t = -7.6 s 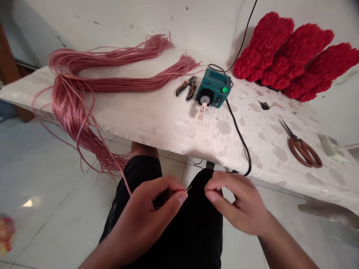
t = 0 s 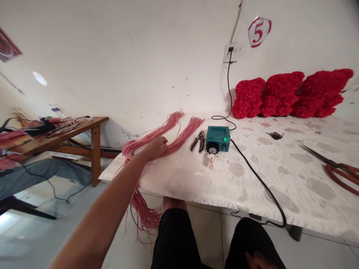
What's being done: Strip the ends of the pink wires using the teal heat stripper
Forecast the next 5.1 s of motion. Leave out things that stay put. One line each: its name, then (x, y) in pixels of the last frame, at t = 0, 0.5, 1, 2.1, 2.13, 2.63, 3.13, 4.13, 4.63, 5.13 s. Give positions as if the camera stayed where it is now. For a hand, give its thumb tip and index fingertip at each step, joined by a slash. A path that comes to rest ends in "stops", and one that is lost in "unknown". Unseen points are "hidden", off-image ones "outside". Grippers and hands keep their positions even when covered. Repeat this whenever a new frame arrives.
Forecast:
single pink wire: hidden hidden (173, 154) (219, 172) (219, 172) (214, 172) (210, 171) (166, 220) (171, 232) (169, 245)
left hand: (169, 144)/(168, 141) (170, 145)/(168, 142) (160, 162)/(159, 166) (184, 133)/(182, 130) (185, 133)/(183, 130) (194, 126)/(192, 123) (201, 134)/(202, 135) (213, 240)/(218, 256) (215, 251)/(224, 259) (221, 267)/outside

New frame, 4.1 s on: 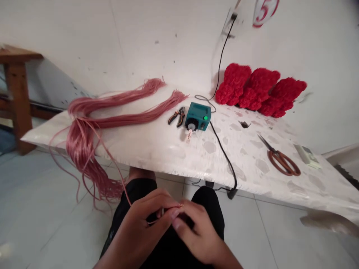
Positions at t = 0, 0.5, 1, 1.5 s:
single pink wire: (126, 193) (132, 204) (127, 217) (128, 218)
left hand: (177, 208)/(180, 220) (177, 216)/(184, 222) (180, 228)/(179, 245) (180, 232)/(175, 249)
right hand: (174, 222)/(167, 222) (186, 220)/(181, 206) (186, 230)/(190, 239) (187, 235)/(192, 244)

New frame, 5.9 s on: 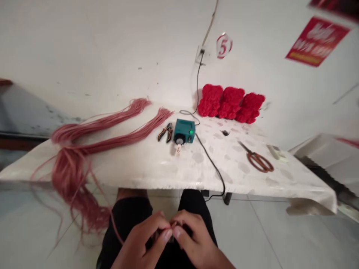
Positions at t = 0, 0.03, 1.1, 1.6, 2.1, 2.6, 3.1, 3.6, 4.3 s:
single pink wire: (114, 226) (116, 228) (133, 228) (137, 230) (137, 226) (137, 229) (125, 239) (124, 243) (126, 243)
left hand: (169, 230)/(167, 246) (169, 230)/(167, 246) (179, 239)/(184, 248) (183, 243)/(188, 251) (183, 242)/(187, 252) (184, 244)/(189, 252) (184, 256)/outside (183, 263)/outside outside
right hand: (172, 229)/(169, 231) (172, 231)/(168, 232) (187, 238)/(187, 240) (191, 244)/(196, 255) (192, 245)/(200, 258) (193, 246)/(202, 260) (194, 256)/outside (193, 260)/outside (195, 266)/outside

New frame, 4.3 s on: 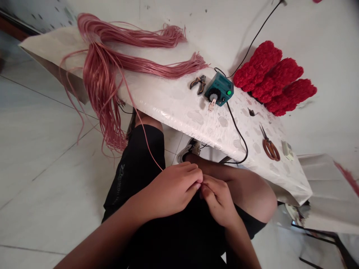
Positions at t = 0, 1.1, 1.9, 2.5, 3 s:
single pink wire: (150, 152) (152, 153) (155, 151) (158, 150) (159, 154)
thick black cable: (239, 133) (239, 133) (239, 133) (248, 137) (250, 134)
left hand: (197, 183)/(196, 191) (199, 184)/(196, 193) (199, 183)/(199, 191) (201, 183)/(201, 190) (204, 188)/(199, 195)
right hand: (203, 185)/(205, 198) (202, 187)/(203, 198) (243, 158)/(239, 152) (246, 143)/(244, 147) (250, 139)/(248, 143)

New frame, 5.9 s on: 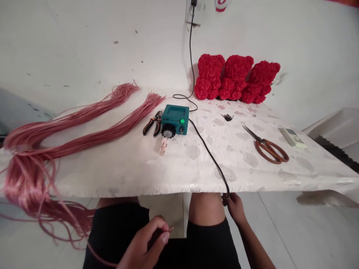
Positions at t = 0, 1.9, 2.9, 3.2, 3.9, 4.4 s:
single pink wire: (100, 259) outside outside outside outside outside
left hand: (169, 233)/(166, 242) (170, 253)/(172, 254) (161, 252)/(165, 258) (161, 253)/(165, 260) (160, 252)/(164, 264) (163, 253)/(165, 263)
right hand: (228, 196)/(227, 197) (171, 243)/(182, 263) (171, 249)/(178, 265) (170, 251)/(175, 262) (171, 249)/(172, 261) (174, 251)/(175, 263)

